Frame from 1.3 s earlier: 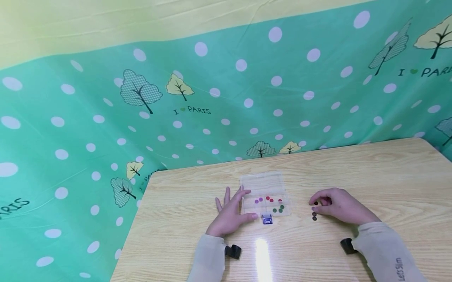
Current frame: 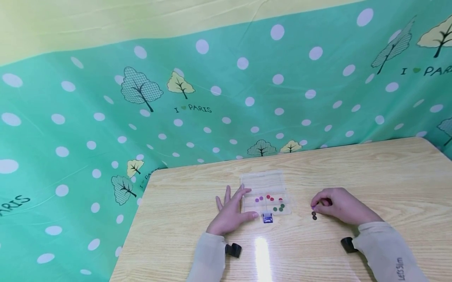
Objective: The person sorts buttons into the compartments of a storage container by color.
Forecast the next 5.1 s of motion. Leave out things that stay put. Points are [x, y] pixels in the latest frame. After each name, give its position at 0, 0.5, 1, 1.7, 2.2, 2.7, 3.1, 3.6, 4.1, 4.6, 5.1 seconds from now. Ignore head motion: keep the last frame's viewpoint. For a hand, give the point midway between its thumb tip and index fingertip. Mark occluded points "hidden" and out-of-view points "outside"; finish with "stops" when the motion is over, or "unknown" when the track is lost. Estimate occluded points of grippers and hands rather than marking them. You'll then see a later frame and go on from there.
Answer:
purple button: [314, 208] [314, 207] [313, 206] [312, 202] [307, 200] [299, 198] [290, 197] [283, 196] [276, 196] [271, 197] [266, 196]
right hand: [312, 210] [312, 210] [312, 209] [312, 207] [307, 203] [298, 201] [290, 201] [283, 200] [276, 200] [270, 201] [265, 201]

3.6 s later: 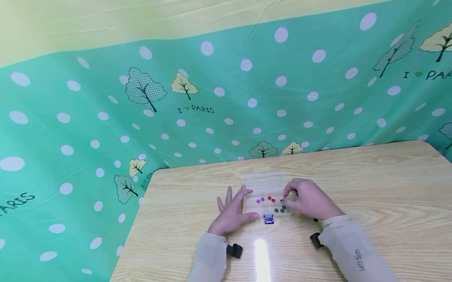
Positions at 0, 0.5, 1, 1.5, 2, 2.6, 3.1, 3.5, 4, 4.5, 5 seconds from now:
purple button: [285, 197] [278, 197] [273, 198] [268, 197] [262, 200] [257, 199] [254, 199] [252, 199] stops
right hand: [285, 201] [277, 201] [272, 202] [266, 201] [261, 202] [256, 202] [253, 203] [251, 202] [249, 202] stops

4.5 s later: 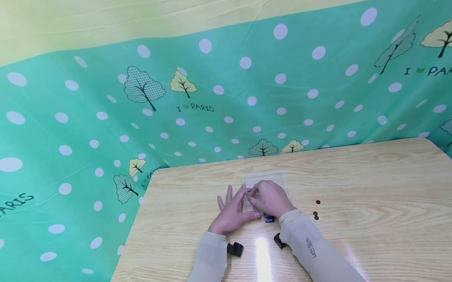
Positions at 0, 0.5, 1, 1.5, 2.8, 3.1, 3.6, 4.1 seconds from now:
right hand: [248, 200] [248, 201] [251, 199] [257, 197] [286, 193] [293, 193] [303, 195] [313, 199]

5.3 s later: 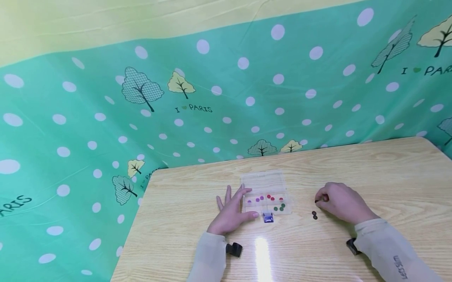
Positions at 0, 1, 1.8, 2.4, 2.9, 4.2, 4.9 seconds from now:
dark brown button: [316, 201] [317, 200] [309, 195] [296, 195] [285, 198] [267, 203] [262, 204]
right hand: [316, 205] [318, 204] [311, 199] [297, 199] [286, 202] [267, 207] [262, 207]

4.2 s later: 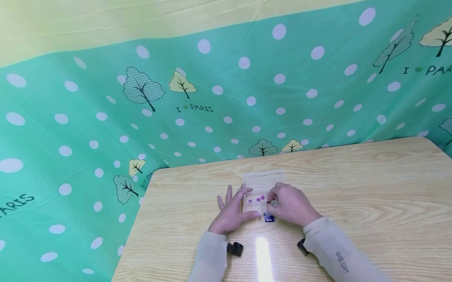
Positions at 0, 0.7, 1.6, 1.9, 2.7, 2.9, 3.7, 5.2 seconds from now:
right hand: [268, 207] [262, 207] [263, 209] [263, 208] [269, 204] [272, 202] [291, 197] [312, 212]

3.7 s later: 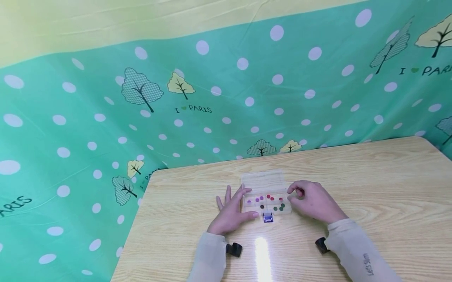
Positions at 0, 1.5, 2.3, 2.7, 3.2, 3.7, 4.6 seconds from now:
dark brown button: hidden [314, 213] [314, 212] [316, 212] [316, 211] [316, 208] [307, 203]
right hand: [289, 197] [311, 212] [313, 215] [315, 214] [316, 214] [316, 212] [307, 207]

